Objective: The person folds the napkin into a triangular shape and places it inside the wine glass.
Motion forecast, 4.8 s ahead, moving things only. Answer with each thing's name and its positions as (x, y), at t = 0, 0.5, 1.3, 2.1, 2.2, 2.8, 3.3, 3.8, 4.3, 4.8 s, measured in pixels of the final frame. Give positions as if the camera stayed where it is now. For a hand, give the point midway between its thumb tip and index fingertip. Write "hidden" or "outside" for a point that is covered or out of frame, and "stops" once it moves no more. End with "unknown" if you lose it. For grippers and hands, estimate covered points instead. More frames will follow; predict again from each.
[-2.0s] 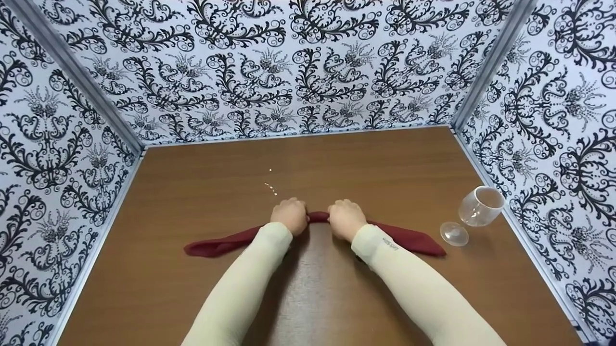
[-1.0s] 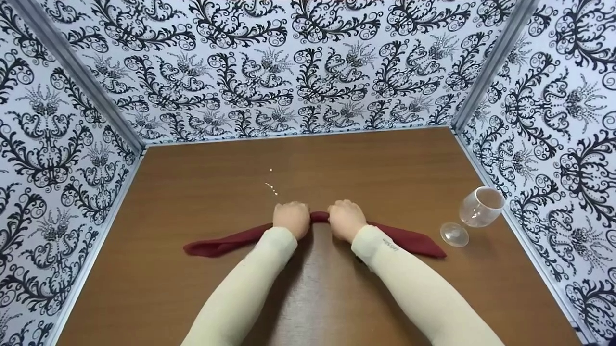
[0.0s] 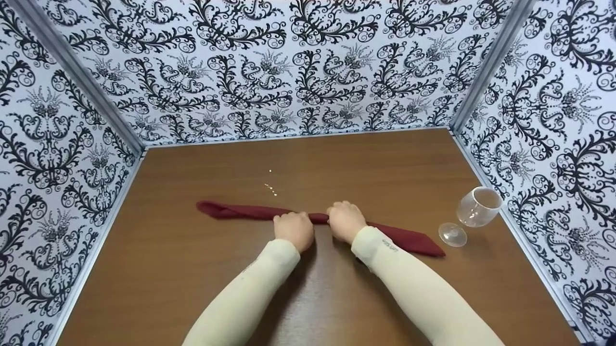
dark red cloth napkin: (319, 218) (318, 219) (319, 219) (318, 218) (318, 217) (317, 218) (304, 183) stops
left hand: (305, 225) (304, 224) (311, 220) (310, 215) (311, 215) (312, 206) (314, 206) (318, 207) stops
right hand: (332, 223) (333, 224) (332, 220) (333, 217) (333, 216) (325, 210) (322, 211) (322, 207) (325, 210) (342, 188)

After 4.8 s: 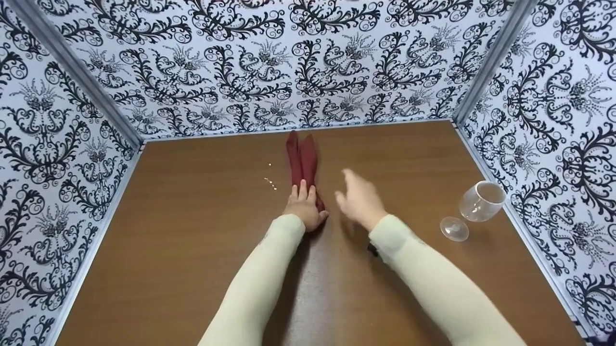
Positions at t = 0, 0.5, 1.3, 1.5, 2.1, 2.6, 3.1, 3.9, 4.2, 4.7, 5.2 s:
clear wine glass: (475, 209) (475, 209) (475, 209) (475, 206) (459, 184) (399, 163) (354, 165) (336, 167) stops
right hand: (343, 182) (425, 146) (487, 180) (483, 187) (465, 173) (405, 151) (355, 152) (335, 154) (334, 154) (337, 153) (349, 171)

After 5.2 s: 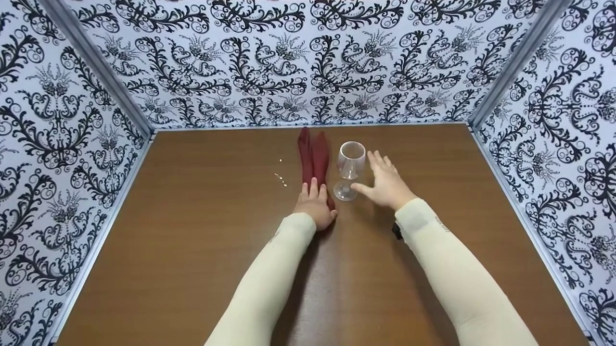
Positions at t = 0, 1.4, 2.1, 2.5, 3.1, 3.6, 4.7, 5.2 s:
dark red cloth napkin: (314, 171) (311, 170) (308, 169) (300, 174) (285, 154) (281, 125) (314, 109) (322, 109)
left hand: (332, 200) (329, 196) (318, 193) (310, 195) (306, 162) (306, 132) (342, 120) (350, 123)
right hand: (362, 171) (351, 207) unknown

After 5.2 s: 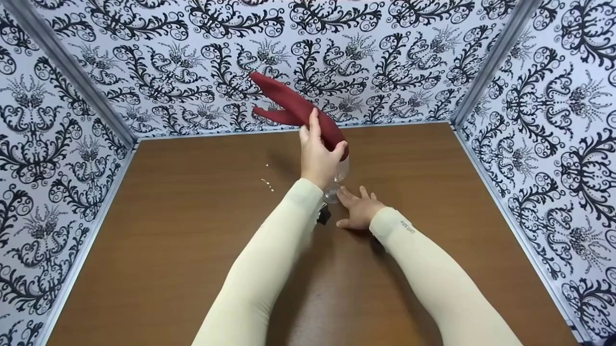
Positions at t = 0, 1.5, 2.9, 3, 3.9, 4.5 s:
dark red cloth napkin: (305, 113) (315, 112) (315, 127) (318, 127) stops
left hand: (332, 127) (341, 129) (334, 139) (337, 140) (345, 144) (346, 149)

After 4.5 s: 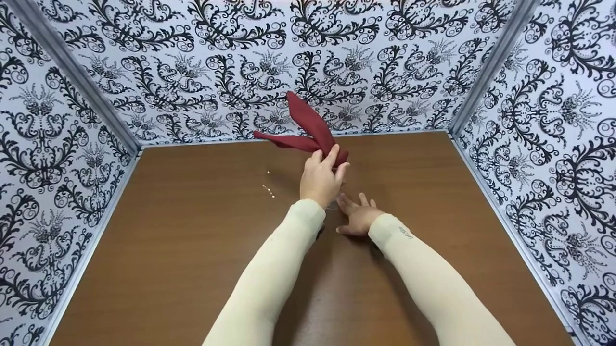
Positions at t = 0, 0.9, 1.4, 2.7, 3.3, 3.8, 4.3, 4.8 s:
left hand: (345, 156) (341, 156) (345, 159) (345, 162) (344, 162) (342, 161) (326, 162) (314, 167)

